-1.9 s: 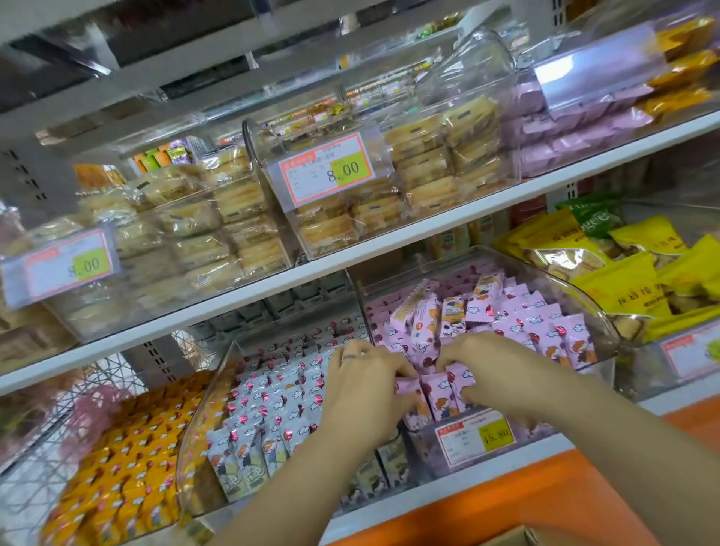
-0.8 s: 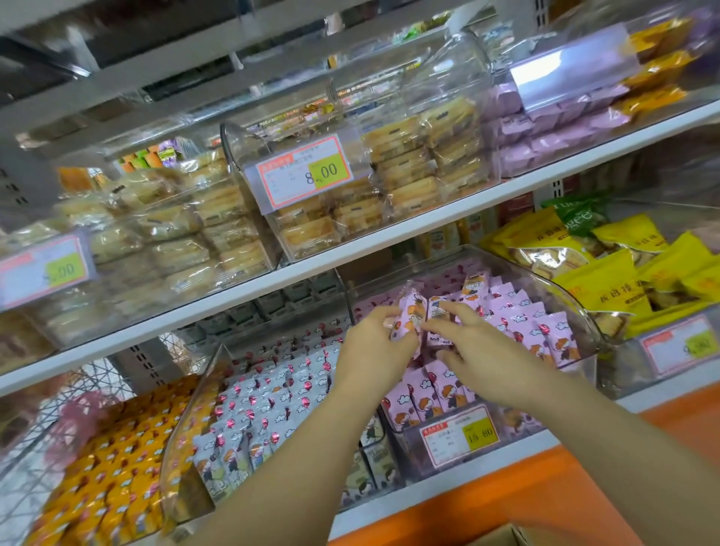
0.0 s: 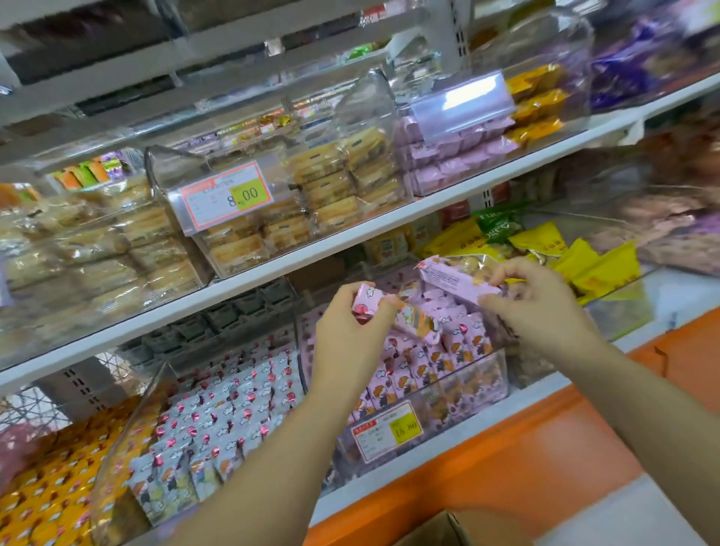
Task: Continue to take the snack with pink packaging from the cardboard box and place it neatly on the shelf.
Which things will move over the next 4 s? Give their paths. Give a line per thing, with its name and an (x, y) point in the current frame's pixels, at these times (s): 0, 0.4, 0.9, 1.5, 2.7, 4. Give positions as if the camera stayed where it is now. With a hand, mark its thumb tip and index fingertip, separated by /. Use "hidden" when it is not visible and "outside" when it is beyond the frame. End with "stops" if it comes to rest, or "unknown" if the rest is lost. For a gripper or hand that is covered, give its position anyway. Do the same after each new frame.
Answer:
pink snack packet: (396, 314) (437, 331) (423, 346) (438, 353) hidden hidden
pink snack packet: (457, 281) (450, 306) (441, 328) (456, 341) hidden hidden
pink snack packet: (405, 297) (405, 297) (405, 297) (405, 297) (402, 285) (401, 335)
left hand: (390, 293)/(379, 282) (448, 305)/(432, 293) (445, 347)/(425, 321) (441, 342)/(442, 322) (391, 295)/(398, 274) (396, 332)/(401, 313)
right hand: (476, 298)/(488, 291) (452, 326)/(444, 316) (453, 344)/(419, 279) (457, 328)/(444, 316) (473, 303)/(457, 296) (441, 342)/(424, 337)

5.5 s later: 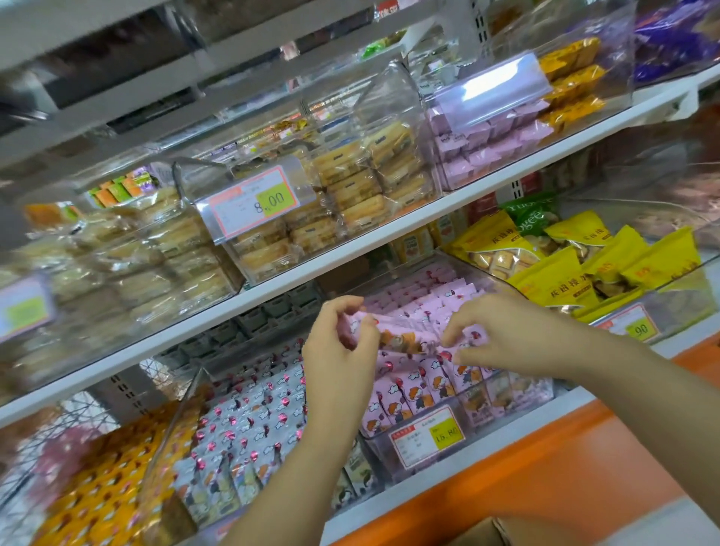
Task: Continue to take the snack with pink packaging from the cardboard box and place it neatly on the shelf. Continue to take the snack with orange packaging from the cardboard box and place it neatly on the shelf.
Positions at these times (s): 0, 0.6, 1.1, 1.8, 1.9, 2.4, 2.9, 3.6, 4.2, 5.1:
pink snack packet: (391, 333) (435, 354) hidden hidden hidden hidden hidden hidden hidden hidden
left hand: (368, 313)/(371, 300) (466, 352)/(435, 342) (447, 381)/(424, 350) outside outside outside outside outside outside outside
right hand: (447, 352)/(432, 340) (457, 344)/(438, 341) (453, 362)/(440, 350) outside outside outside outside outside outside outside

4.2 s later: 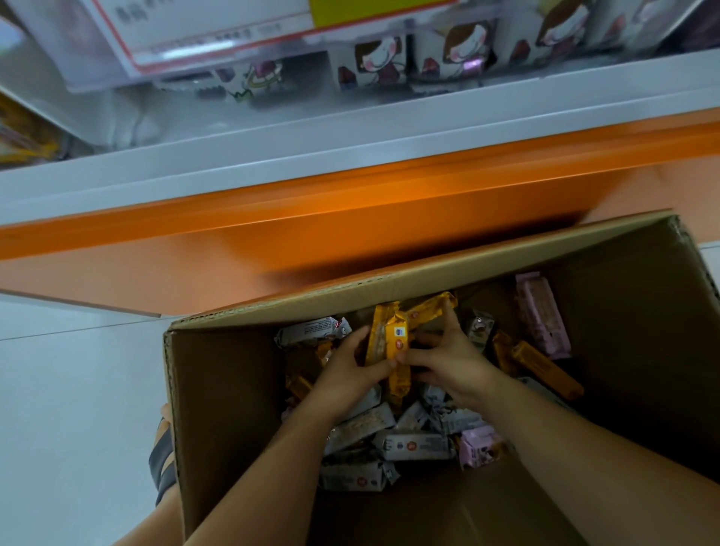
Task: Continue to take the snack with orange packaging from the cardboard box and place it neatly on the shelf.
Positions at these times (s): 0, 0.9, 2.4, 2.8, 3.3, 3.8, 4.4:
bunch of orange snack packets: (401, 338) (401, 336) (477, 500) hidden hidden hidden hidden
left hand: (397, 359)/(381, 323) (379, 358)/(374, 316) (436, 456)/(407, 373) unknown
right hand: (394, 357)/(427, 291) (405, 351)/(418, 291) (444, 460)/(487, 357) unknown

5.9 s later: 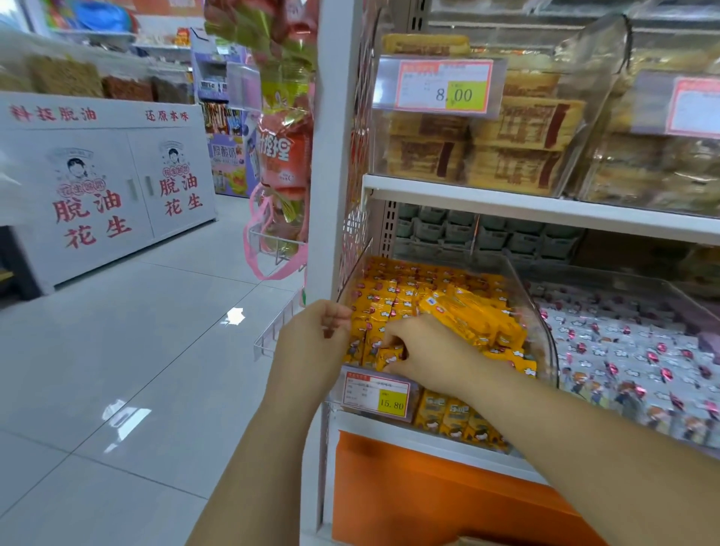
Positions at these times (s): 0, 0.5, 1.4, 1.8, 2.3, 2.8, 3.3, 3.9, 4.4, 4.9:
orange snack packet: (388, 353) (408, 356) hidden hidden hidden hidden hidden hidden hidden hidden
orange snack packet: (448, 317) (424, 315) (373, 347) (371, 350) hidden hidden hidden hidden hidden hidden
orange snack packet: hidden hidden (462, 320) (441, 310) (435, 289) (409, 282) (349, 317) (356, 305) (351, 342) (349, 334)
left hand: (342, 318)/(352, 310) (350, 321)/(356, 315) (332, 322)/(339, 315) (338, 321)/(344, 315) (403, 317)/(402, 292) (373, 286)/(392, 304) (312, 300)/(316, 289) (310, 306)/(315, 297) (315, 321)/(321, 311) (317, 322)/(323, 316)
right hand: (379, 363)/(378, 342) (413, 315)/(410, 278) (370, 346)/(363, 318) (439, 316)/(439, 278) (417, 283)/(435, 258) (422, 270)/(420, 248) (348, 293)/(355, 276) (366, 272)/(372, 259) (342, 350)/(345, 325) (334, 357)/(335, 316)

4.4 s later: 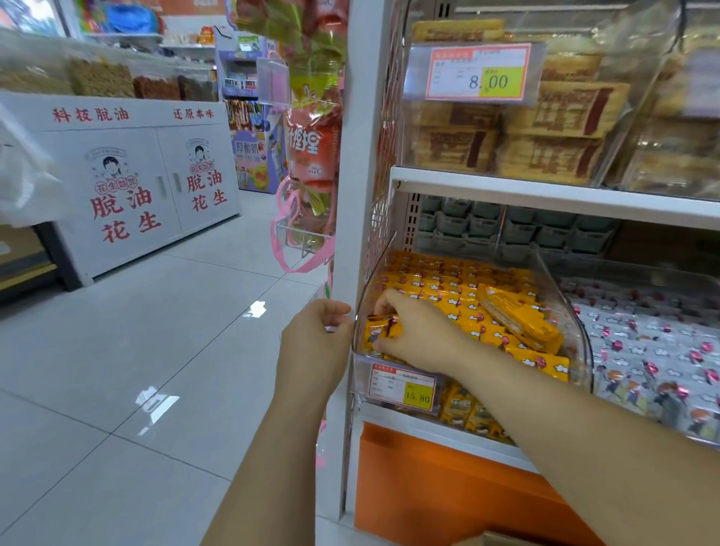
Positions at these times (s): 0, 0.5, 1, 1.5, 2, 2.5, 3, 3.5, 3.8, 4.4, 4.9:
bunch of orange snack packets: (521, 320) (521, 320) (521, 320) (521, 320) (508, 303) (524, 308) hidden hidden hidden hidden hidden
orange snack packet: hidden hidden hidden hidden hidden (467, 300) (428, 289) (412, 289) (441, 318) (494, 358) hidden
orange snack packet: hidden hidden hidden hidden hidden hidden hidden hidden hidden (540, 375) (527, 346)
left hand: (341, 313)/(347, 303) (343, 314)/(349, 309) (339, 315)/(346, 309) (335, 316)/(342, 307) (390, 310)/(398, 299) (499, 318)/(494, 319) (432, 288)/(435, 274) (421, 292)/(422, 272) (446, 317)/(445, 285) (500, 352)/(486, 319) (528, 347)/(528, 310)
right hand: (367, 342)/(370, 317) (359, 349)/(361, 309) (362, 350)/(365, 321) (362, 347)/(369, 321) (483, 301)/(493, 277) (479, 333)/(482, 294) (490, 347)/(476, 314) (458, 350)/(458, 335) (468, 332)/(469, 319) (527, 375)/(514, 336) (524, 356)/(505, 300)

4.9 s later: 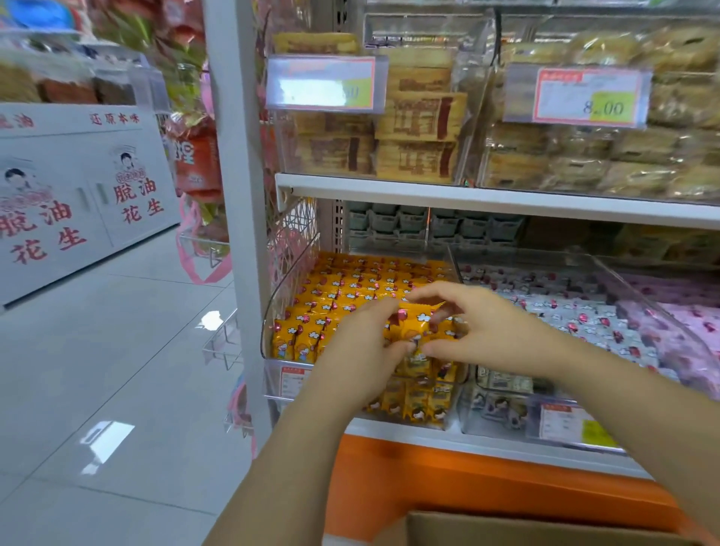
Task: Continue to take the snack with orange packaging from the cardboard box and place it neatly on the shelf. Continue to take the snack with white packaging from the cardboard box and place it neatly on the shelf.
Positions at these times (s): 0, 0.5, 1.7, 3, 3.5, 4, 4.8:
orange snack packet: (416, 334) (454, 337) (447, 360) hidden hidden hidden hidden
left hand: (418, 336)/(418, 301) (424, 360)/(427, 321) (410, 350)/(424, 313) outside outside outside outside
right hand: (411, 345)/(395, 294) (449, 324)/(444, 297) (429, 349)/(431, 334) outside outside outside outside

